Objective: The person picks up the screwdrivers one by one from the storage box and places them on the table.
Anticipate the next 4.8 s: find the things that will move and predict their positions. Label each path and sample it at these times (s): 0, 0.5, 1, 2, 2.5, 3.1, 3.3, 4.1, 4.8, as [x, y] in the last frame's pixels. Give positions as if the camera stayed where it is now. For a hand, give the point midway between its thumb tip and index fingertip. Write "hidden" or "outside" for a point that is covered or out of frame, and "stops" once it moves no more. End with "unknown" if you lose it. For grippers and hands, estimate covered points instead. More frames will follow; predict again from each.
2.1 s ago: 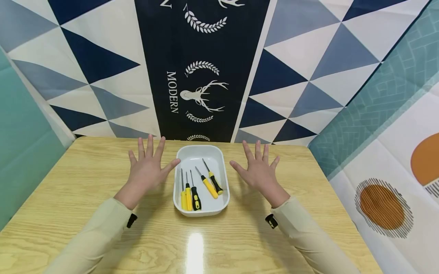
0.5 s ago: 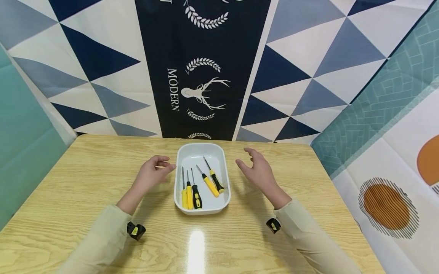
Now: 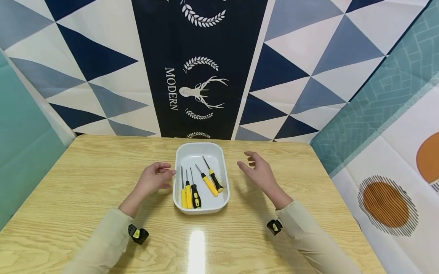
right hand: [249, 157] [250, 160] [250, 161] [241, 163] [233, 164] [224, 169] [220, 171] [207, 179] [205, 183]

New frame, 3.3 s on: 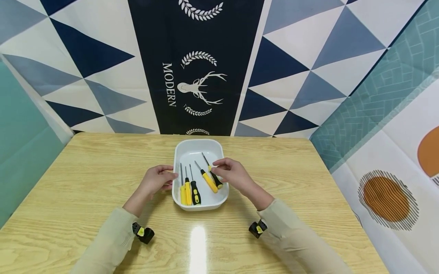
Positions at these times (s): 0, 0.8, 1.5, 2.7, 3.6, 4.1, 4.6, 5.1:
right hand: [219, 168] [207, 176] [204, 179] [203, 183] [202, 185] [202, 187] [200, 190] [200, 192]

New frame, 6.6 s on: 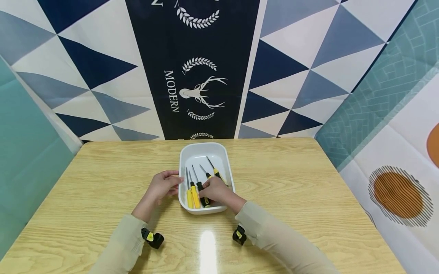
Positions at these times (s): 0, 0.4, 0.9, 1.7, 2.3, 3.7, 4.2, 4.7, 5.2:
black-handled screwdriver with yellow markings: [201, 190] [201, 189] [202, 186] [203, 183] [208, 178] [224, 169] [227, 167] [230, 167] [236, 168]
right hand: [208, 193] [208, 191] [208, 190] [209, 186] [213, 181] [229, 172] [232, 171] [235, 172] [240, 171]

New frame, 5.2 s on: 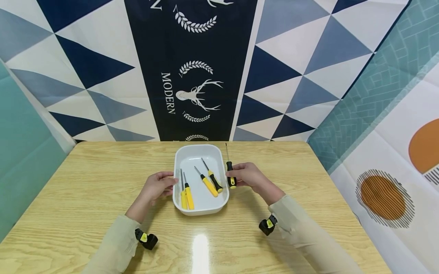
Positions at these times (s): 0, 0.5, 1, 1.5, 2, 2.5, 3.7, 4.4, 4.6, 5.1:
black-handled screwdriver with yellow markings: [230, 170] [237, 169] [241, 170] [245, 173] [246, 175] [248, 176] [252, 179] stops
right hand: [235, 172] [242, 171] [247, 172] [250, 174] [251, 176] [253, 177] [258, 180] stops

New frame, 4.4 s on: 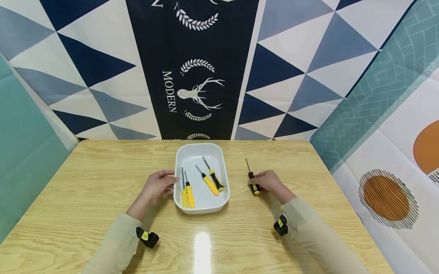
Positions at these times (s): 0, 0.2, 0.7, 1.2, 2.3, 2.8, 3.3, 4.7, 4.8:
right hand: [259, 180] [258, 180] [259, 181] [259, 181] [262, 171] [255, 170] [250, 168] [235, 167] [234, 166]

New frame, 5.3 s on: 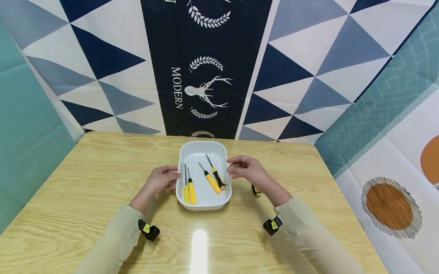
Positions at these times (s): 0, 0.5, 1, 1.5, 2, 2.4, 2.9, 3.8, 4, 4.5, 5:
right hand: [235, 166] [231, 166] [226, 169] [221, 172] [216, 174] [211, 178] [206, 180] [199, 185] stops

